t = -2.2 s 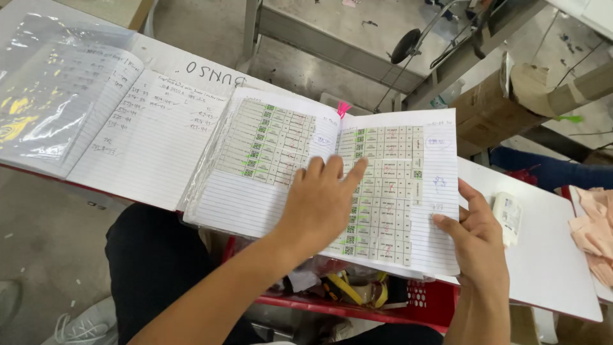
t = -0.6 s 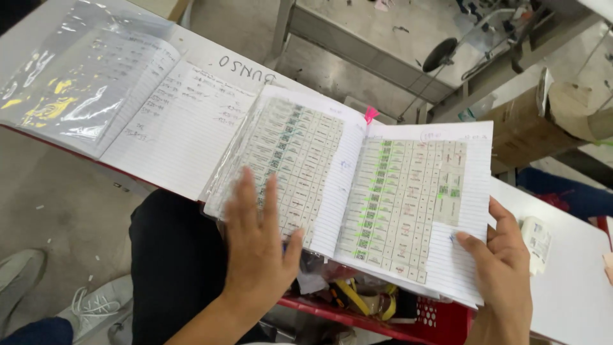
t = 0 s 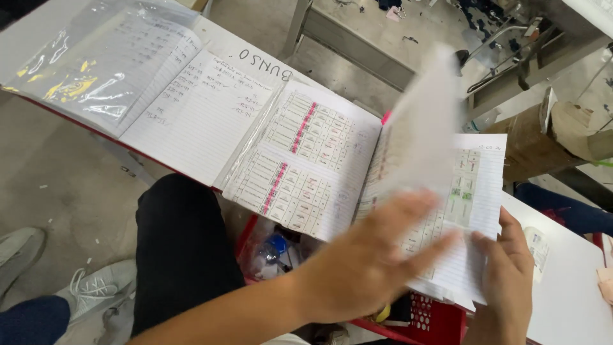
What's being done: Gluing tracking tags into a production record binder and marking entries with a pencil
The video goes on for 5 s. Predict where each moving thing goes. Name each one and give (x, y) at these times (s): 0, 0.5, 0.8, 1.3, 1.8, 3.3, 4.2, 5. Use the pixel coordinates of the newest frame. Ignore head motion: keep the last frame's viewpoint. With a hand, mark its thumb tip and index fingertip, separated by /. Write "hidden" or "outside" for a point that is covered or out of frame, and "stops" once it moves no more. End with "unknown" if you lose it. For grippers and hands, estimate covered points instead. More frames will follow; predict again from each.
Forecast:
left hand: (427, 262)/(454, 238) (448, 266)/(446, 272) (383, 223)/(382, 194) (409, 229)/(417, 238) (329, 204)/(331, 206) (394, 225)/(435, 234) (469, 196)/(476, 203) (401, 184)/(438, 167)
right hand: (477, 235)/(486, 204) (502, 224)/(489, 204) (505, 222)/(494, 205) (509, 219)/(494, 198) (528, 222)/(492, 201) (488, 234)/(489, 200) (505, 229)/(492, 203) (490, 231)/(491, 204)

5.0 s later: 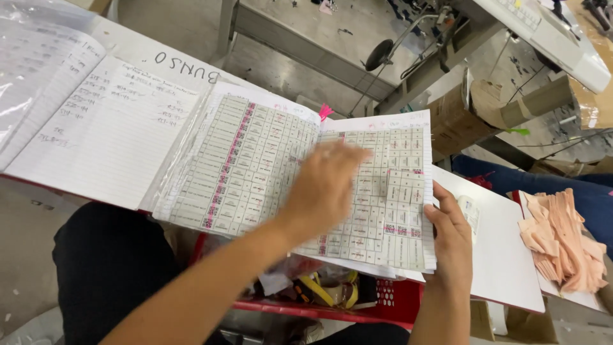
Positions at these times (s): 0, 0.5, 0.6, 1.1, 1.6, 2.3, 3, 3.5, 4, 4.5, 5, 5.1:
white glue bottle with orange tip: (469, 215) (469, 215) (469, 215) (469, 215) (469, 215) (469, 215) (469, 215) (469, 215) (494, 215) (426, 210) (416, 230) (416, 253)
paper tracking tag strip: hidden hidden hidden hidden hidden hidden (379, 220) (378, 214) (364, 211) (333, 208) stops
left hand: (342, 174)/(373, 153) (318, 252)/(352, 258) (299, 244)/(335, 233) (412, 147)/(376, 120) (420, 211)/(390, 143) (244, 136)/(227, 100) (236, 130)/(223, 96) (366, 233)/(364, 222) (347, 228)/(358, 216) (359, 264)/(364, 256) (359, 263)/(359, 261) (359, 259)/(357, 263)
right hand: (428, 207)/(426, 182) (428, 207)/(424, 183) (427, 207)/(424, 182) (430, 212)/(428, 184) (430, 202)/(423, 177) (426, 208)/(424, 181) (285, 269)/(268, 241) (490, 248)/(486, 238) (486, 222)/(497, 237) (388, 219)/(401, 212) (387, 239)/(408, 233) (386, 261)/(404, 258)

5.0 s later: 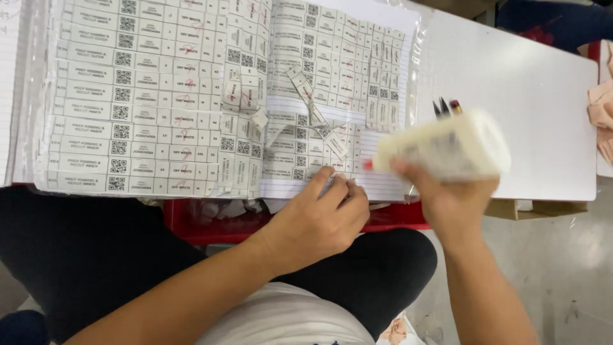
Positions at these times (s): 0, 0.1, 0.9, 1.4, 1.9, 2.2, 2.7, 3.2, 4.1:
white glue bottle with orange tip: (443, 149) (441, 184) (461, 190) (509, 153) (516, 119) (536, 118) stops
paper tracking tag strip: (302, 127) (302, 127) (302, 127) (302, 127) (375, 101) (427, 134) (457, 147) (385, 154) (380, 139)
left hand: (354, 204)/(357, 198) (354, 201)/(353, 203) (348, 203)/(349, 212) (360, 226)/(371, 214) (375, 101)/(375, 110) (421, 112)/(417, 120) (396, 158)/(390, 150) (371, 205)/(370, 186) (378, 175)/(383, 152)
right hand: (398, 159)/(430, 147) (395, 190)/(422, 183) (418, 188)/(451, 170) (478, 160)/(492, 139) (508, 117)/(521, 134) (515, 112)/(505, 96) (478, 128)/(471, 132) (385, 131)/(383, 128) (367, 121)/(381, 119)

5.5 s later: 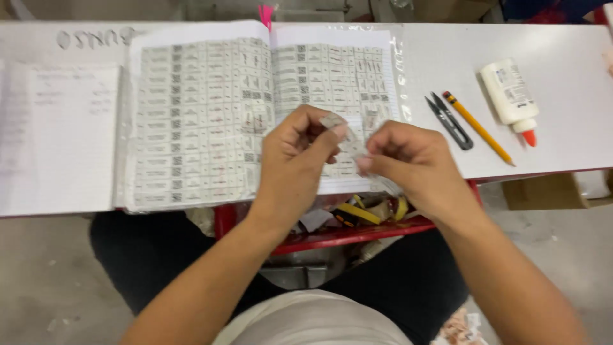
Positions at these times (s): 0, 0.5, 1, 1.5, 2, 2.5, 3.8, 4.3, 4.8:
white glue bottle with orange tip: (510, 96) (510, 96) (510, 96) (510, 96) (513, 91) (549, 53) (510, 89) (501, 105) (560, 68)
paper tracking tag strip: (352, 146) (425, 126) (378, 139) (333, 184) hidden hidden hidden (341, 108) (325, 147)
left hand: (344, 130)/(342, 133) (424, 96)/(422, 109) (381, 108)/(385, 110) (365, 137)/(365, 141) (378, 113)/(380, 105) (368, 107)/(374, 114) (359, 130)/(365, 138) (350, 154)/(356, 145) (327, 118)/(330, 104)
right hand: (359, 163)/(368, 161) (417, 147)/(422, 142) (515, 93)/(534, 76) (413, 143)/(385, 126) (512, 97)/(543, 80) (526, 80)/(563, 49) (497, 103)/(519, 90) (482, 124)/(509, 103) (555, 82)/(576, 77)

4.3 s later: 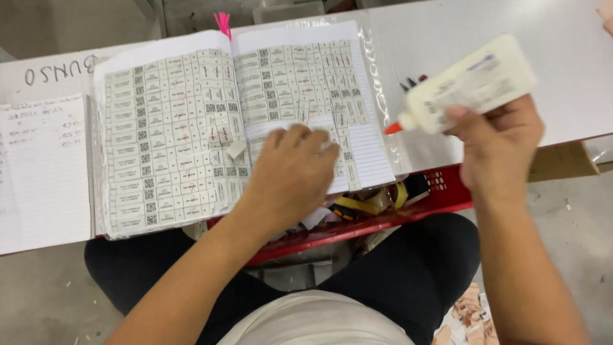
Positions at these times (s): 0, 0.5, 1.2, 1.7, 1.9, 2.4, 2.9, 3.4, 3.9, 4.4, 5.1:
white glue bottle with orange tip: (469, 86) (538, 37) (501, 53) stops
paper tracking tag strip: (306, 107) (299, 147) (321, 134) (391, 121) (384, 132) (386, 146) (379, 137) (380, 172) (370, 127) (412, 178) (372, 196)
left hand: (320, 153)/(326, 144) (297, 117)/(300, 102) (300, 88)/(305, 93) (359, 100)/(363, 105) (361, 101)/(363, 106) (369, 96)/(359, 91) (370, 100)/(359, 82) (364, 97)/(359, 79) (353, 93)/(358, 92) (358, 95)/(364, 85) (367, 148)/(360, 170)
right hand: (453, 108)/(478, 83) (534, 52)/(557, 44) (416, 111)/(421, 90) (397, 131)/(402, 116) (391, 141)/(377, 125) (389, 150)/(374, 123) (395, 165)/(376, 134) (396, 205)/(376, 170) (384, 160)/(373, 132) (417, 206)/(402, 163) (386, 217)/(388, 185)

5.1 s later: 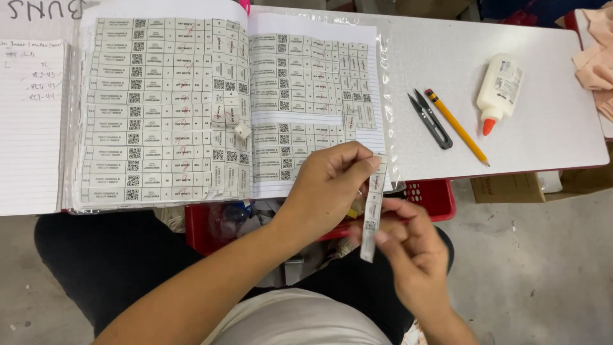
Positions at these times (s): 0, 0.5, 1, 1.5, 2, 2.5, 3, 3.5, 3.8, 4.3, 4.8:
white glue bottle with orange tip: (501, 88) (501, 88) (501, 88) (501, 88) (501, 88) (491, 113) (482, 134) (422, 161) (424, 172) (445, 173) (432, 139)
paper tracking tag strip: (373, 209) (372, 163) (359, 142) (360, 141) (367, 148) (365, 143) (363, 138) (361, 133) (363, 135) (364, 132) (358, 125)
left hand: (379, 161)/(369, 182) (350, 141)/(352, 127) (360, 175)/(359, 146) (363, 174)/(360, 147) (361, 160)/(368, 139) (363, 193)/(359, 198) (354, 171)/(359, 170) (358, 164)/(361, 172) (354, 162)/(360, 167) (354, 155)/(362, 153) (334, 136)/(344, 135)
right hand: (382, 232)/(388, 201) (372, 135)/(381, 136) (357, 123)/(363, 118) (356, 122)/(367, 117) (425, 113)/(433, 104) unknown

